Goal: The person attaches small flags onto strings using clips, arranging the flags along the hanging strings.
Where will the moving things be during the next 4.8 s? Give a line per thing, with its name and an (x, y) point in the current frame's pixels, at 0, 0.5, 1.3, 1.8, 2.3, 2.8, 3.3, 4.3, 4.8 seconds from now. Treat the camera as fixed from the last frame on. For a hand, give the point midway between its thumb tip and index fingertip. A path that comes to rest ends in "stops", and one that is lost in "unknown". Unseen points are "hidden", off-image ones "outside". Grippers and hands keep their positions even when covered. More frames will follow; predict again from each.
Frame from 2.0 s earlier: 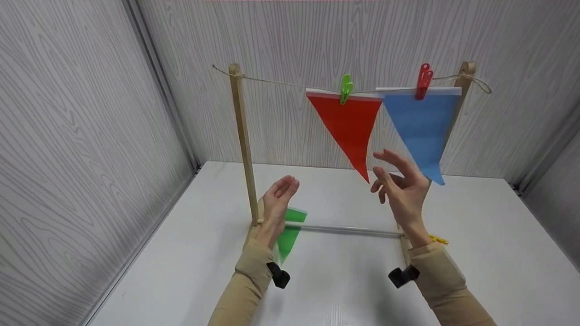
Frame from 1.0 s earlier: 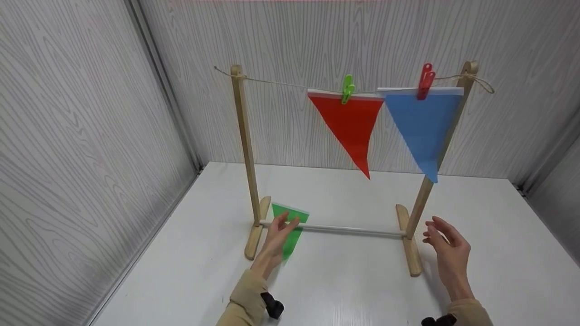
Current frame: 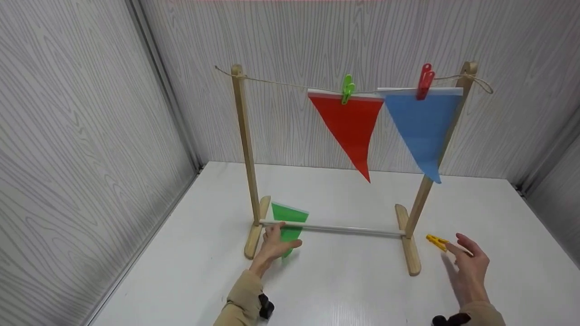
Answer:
green triangular flag: (290, 225) (290, 225) (299, 234) (301, 237) (305, 236) (301, 247) (302, 248) (295, 259) (291, 259)
left hand: (289, 227) (282, 232) (283, 239) (285, 232) (298, 234) (295, 235) (303, 232) stops

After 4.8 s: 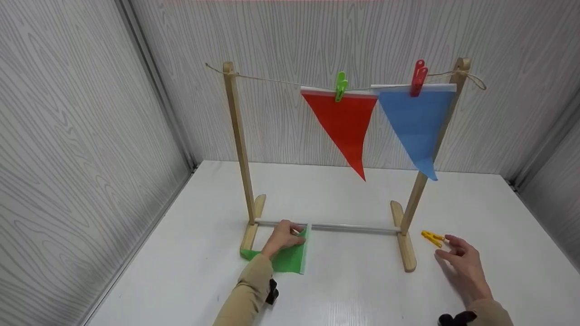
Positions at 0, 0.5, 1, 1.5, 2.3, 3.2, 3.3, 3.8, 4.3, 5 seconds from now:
green triangular flag: (287, 257) (289, 251) (295, 251) (291, 243) (293, 239) (292, 223) (291, 222) (286, 206) (286, 195) (286, 178)
yellow clothespin: (432, 237) (432, 237) (432, 237) (431, 237) (432, 238) (431, 222) (430, 219) (425, 212) (408, 202) (371, 171)
left hand: (299, 231) (298, 223) (296, 218) (293, 209) (288, 204) (278, 194) (276, 192) (269, 179) (264, 169) (257, 156)
right hand: (438, 239) (438, 239) (436, 237) (435, 238) (433, 238) (433, 220) (432, 217) (429, 205) (415, 197) (378, 165)

